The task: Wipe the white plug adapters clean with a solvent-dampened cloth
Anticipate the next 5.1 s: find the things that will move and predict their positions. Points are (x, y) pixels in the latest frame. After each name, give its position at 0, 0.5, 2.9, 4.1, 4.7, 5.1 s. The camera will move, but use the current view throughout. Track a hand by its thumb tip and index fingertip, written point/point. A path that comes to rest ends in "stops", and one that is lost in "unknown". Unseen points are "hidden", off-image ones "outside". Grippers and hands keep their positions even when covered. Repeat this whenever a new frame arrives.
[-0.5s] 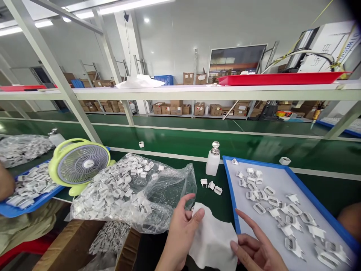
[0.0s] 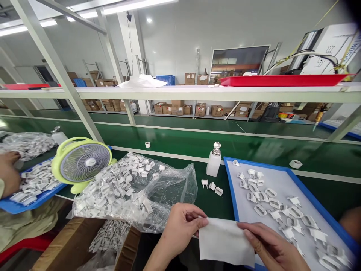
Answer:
white wiping cloth: (226, 242) (224, 225) (265, 206) (225, 160) (220, 159) (221, 158)
white solvent bottle with metal cap: (214, 162) (214, 162) (214, 162) (207, 152) (200, 150) (200, 146)
left hand: (210, 220)/(208, 221) (211, 222)/(214, 232) (229, 181)/(218, 169) (219, 157)/(215, 147) (213, 154)/(211, 145) (212, 151)/(212, 141)

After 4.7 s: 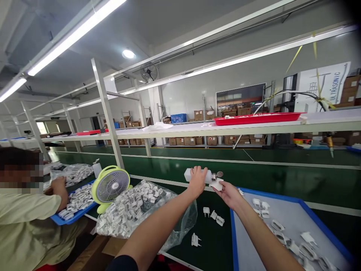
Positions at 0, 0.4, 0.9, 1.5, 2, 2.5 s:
white wiping cloth: (217, 184) (217, 184) (216, 185) (220, 187) (228, 193) (232, 222)
white solvent bottle with metal cap: (199, 176) (198, 172) (200, 172) (202, 174) (214, 183) (207, 186)
left hand: (208, 179)/(207, 171) (207, 176)/(207, 168) (208, 176)/(209, 168) (211, 179)/(211, 170) (217, 185)/(214, 180) (211, 179)/(208, 175)
right hand: (220, 176)/(217, 177) (220, 174)/(217, 175) (221, 175)/(218, 176) (223, 176)/(220, 178) (232, 187)/(230, 188) (236, 216)/(237, 215)

